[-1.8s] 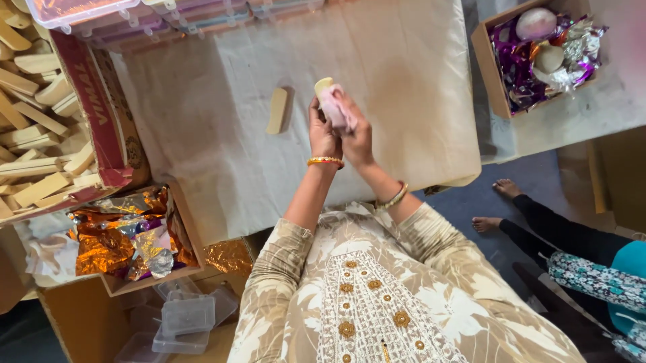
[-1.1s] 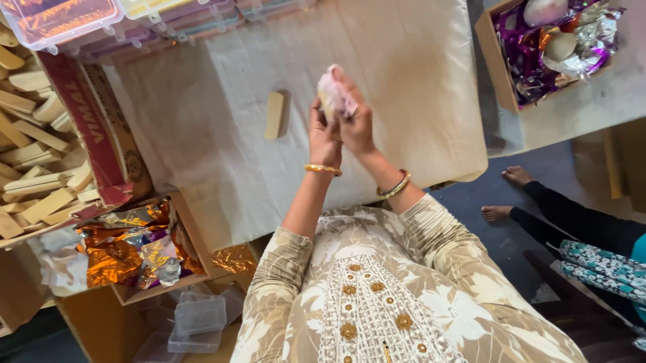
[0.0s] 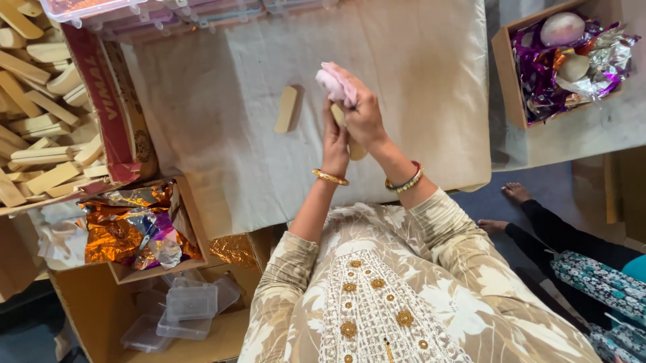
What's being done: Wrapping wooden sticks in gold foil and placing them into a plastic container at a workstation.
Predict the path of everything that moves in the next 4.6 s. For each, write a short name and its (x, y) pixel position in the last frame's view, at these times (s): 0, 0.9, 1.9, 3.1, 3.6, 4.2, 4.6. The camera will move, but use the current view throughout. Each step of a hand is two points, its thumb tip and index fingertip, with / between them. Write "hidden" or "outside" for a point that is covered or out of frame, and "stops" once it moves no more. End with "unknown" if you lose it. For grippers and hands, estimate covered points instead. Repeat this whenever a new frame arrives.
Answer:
pale wooden stick: (346, 131) (341, 123) (308, 109) (321, 120) (331, 129) (303, 100) (340, 100)
pink cloth: (336, 85) (344, 94) (327, 126) (332, 100) (337, 104) (331, 142) (399, 96)
left hand: (342, 117)/(324, 92) (340, 118)/(320, 97) (300, 108)/(291, 90) (314, 109)/(308, 86) (323, 115)/(324, 97) (303, 100)/(294, 87) (338, 104)/(342, 94)
right hand: (336, 97)/(330, 68) (344, 108)/(333, 84) (323, 141)/(320, 108) (325, 112)/(327, 90) (331, 114)/(332, 84) (328, 152)/(327, 137) (383, 119)/(394, 84)

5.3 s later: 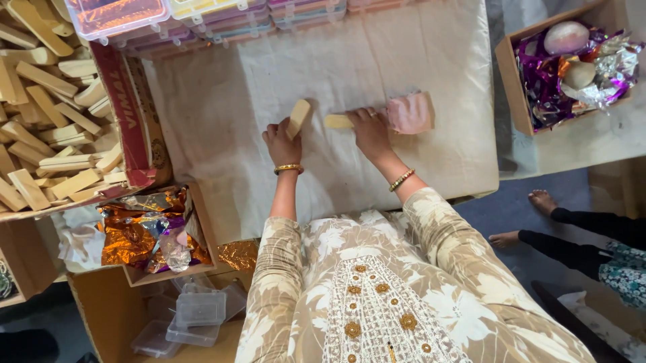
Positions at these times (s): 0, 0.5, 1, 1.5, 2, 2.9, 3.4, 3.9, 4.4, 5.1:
pale wooden stick: (344, 121) (352, 109) (345, 118) (345, 121) (344, 122) (341, 110) (339, 110) (338, 107) (337, 107) (335, 93)
pale wooden stick: (297, 119) (340, 115) hidden hidden hidden (341, 120) (340, 119) (339, 113) (337, 113) (336, 101)
left hand: (297, 134)/(287, 117) (336, 138)/(328, 120) (329, 116)/(349, 104) (329, 133)/(330, 112) (328, 132)/(329, 118) (326, 127)/(329, 106) (325, 125)/(323, 104) (323, 110)/(318, 99) (317, 122)/(321, 105) (317, 99)/(319, 86)
right hand: (355, 128)/(347, 112) (353, 125)/(361, 108) (350, 135)/(356, 106) (359, 130)/(357, 108) (358, 131)/(357, 110) (363, 121)/(355, 100) (357, 121)/(355, 101) (356, 107)/(356, 90) (355, 115)/(350, 100) (354, 100)/(353, 81)

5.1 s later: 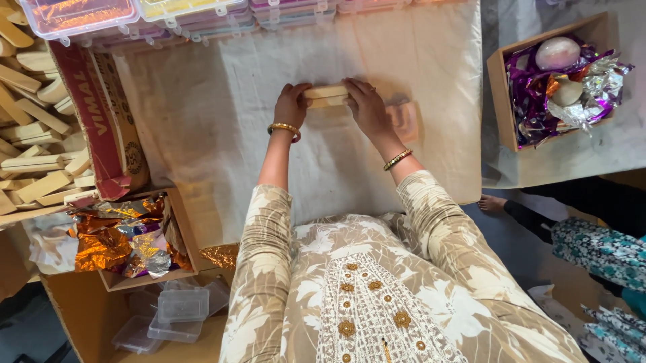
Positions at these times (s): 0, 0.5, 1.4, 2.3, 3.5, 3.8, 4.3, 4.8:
pale wooden stick: (326, 93) (328, 90) (327, 78) (305, 93) stops
pale wooden stick: (326, 102) (328, 100) (329, 88) (314, 99) stops
silver and purple foil scrap: (150, 252) (150, 252) (150, 252) (150, 252) (170, 217) hidden hidden hidden
left hand: (307, 99)/(310, 85) (313, 110)/(313, 83) (311, 101)/(307, 67) (118, 260)/(113, 258) (160, 220)/(160, 220) (98, 271)/(80, 276) (138, 248)/(124, 250) (129, 233)/(108, 242)
right hand: (344, 101)/(343, 82) (348, 103)/(344, 81) (348, 94)/(349, 58) (349, 171)/(352, 145) (341, 198)/(337, 177) (347, 194)/(342, 174) (330, 188)/(325, 170) (335, 189)/(328, 171)

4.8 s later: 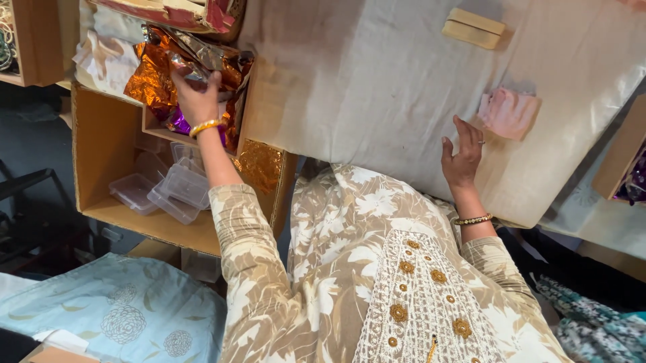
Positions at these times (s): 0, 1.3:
orange-gold foil sheet: (194, 67) (446, 93)
left hand: (216, 73)/(191, 70) (433, 80)/(433, 45)
right hand: (445, 139)/(456, 117) (441, 125)/(447, 124)

